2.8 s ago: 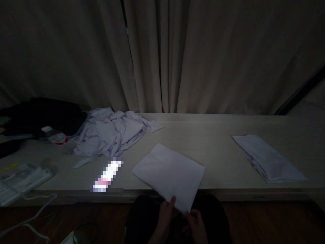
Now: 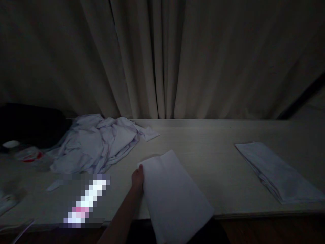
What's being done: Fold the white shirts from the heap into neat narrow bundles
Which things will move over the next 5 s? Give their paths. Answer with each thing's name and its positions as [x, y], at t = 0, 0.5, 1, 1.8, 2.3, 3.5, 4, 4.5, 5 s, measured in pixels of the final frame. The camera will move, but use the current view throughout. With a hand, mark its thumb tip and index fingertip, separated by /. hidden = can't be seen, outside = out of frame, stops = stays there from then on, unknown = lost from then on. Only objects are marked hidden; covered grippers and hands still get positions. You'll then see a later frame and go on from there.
white collared shirt: [173, 199] [174, 195] [173, 195] [166, 188] [167, 189] stops
left hand: [143, 166]/[146, 172] [144, 161]/[145, 167] [155, 174]/[152, 165] [162, 174]/[157, 161] [165, 167]/[160, 155] [142, 235]/[145, 230] [141, 235]/[145, 234] [141, 235]/[143, 237] [139, 233]/[142, 241]

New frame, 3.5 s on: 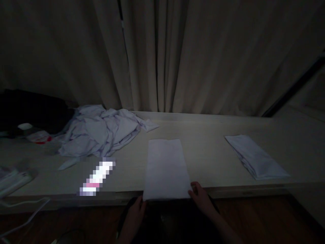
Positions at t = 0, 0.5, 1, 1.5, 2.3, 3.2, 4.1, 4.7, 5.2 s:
white collared shirt: [167, 169] [167, 169] [165, 170] [166, 169] [165, 170] [167, 172] [167, 175] [166, 177] [168, 180]
left hand: [146, 200]/[147, 199] [145, 200]/[148, 201] [145, 201]/[146, 204] [143, 198]/[145, 205] [141, 199]/[143, 199] [143, 202]/[145, 203] [146, 198]/[146, 205] [147, 194]/[147, 201] [148, 191]/[147, 200]
right hand: [189, 190]/[190, 186] [192, 186]/[192, 184] [187, 180]/[188, 182] [187, 177]/[187, 181] [186, 188]/[184, 200] [188, 189]/[186, 199] [191, 188]/[189, 200] [191, 187]/[188, 196] [192, 194]/[189, 202]

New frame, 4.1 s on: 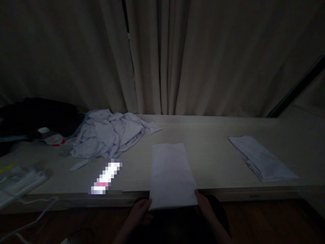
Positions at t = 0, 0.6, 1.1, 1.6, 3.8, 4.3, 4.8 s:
white collared shirt: [172, 176] [171, 178] [173, 181] [174, 183] [174, 181] [173, 176] [173, 175]
left hand: [152, 197]/[152, 204] [153, 194]/[153, 200] [153, 190]/[153, 200] [154, 190]/[156, 197] [152, 189]/[149, 189] [145, 184]/[143, 185] [159, 196]/[159, 196]
right hand: [196, 188]/[194, 201] [195, 187]/[193, 196] [197, 194]/[194, 203] [195, 186]/[191, 193] [192, 187]/[190, 190] [194, 186]/[193, 191] [204, 164]/[204, 164]

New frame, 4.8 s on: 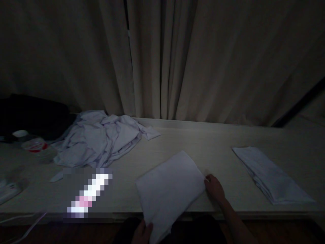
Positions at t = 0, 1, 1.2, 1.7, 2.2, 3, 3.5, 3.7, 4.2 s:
left hand: [152, 221]/[153, 219] [156, 186]/[154, 174] [160, 177]/[157, 166] [161, 179]/[158, 166] [161, 179]/[158, 166] [157, 170]/[151, 161] [156, 179]/[153, 166] [155, 194]/[154, 179] [145, 184]/[148, 174]
right hand: [206, 179]/[205, 178] [169, 191]/[170, 175] [164, 174]/[164, 163] [166, 170]/[168, 159] [167, 168]/[171, 158] [176, 164]/[180, 154] [182, 170]/[185, 159] [183, 183]/[183, 170] [183, 184]/[183, 172]

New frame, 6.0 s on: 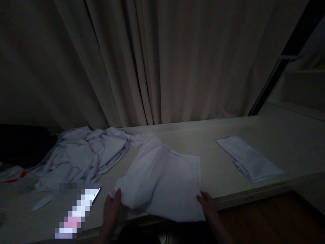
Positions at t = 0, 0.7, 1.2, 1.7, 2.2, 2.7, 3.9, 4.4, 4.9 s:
white collared shirt: [162, 184] [162, 188] [160, 183] [167, 154] [164, 200] outside [162, 190] [165, 178] [166, 173]
left hand: [119, 187]/[119, 189] [131, 196]/[131, 190] [152, 202]/[154, 193] [140, 187]/[150, 189] outside/[126, 234] outside [8, 209]/[18, 184] unknown
right hand: [198, 194]/[197, 195] [178, 159]/[179, 154] [169, 137]/[171, 136] [152, 205]/[148, 200] [153, 215]/[144, 187] outside/[77, 243] unknown

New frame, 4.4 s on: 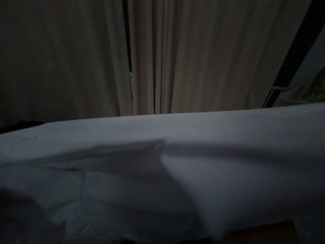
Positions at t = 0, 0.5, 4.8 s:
white collared shirt: [181, 172] [179, 171] [167, 182]

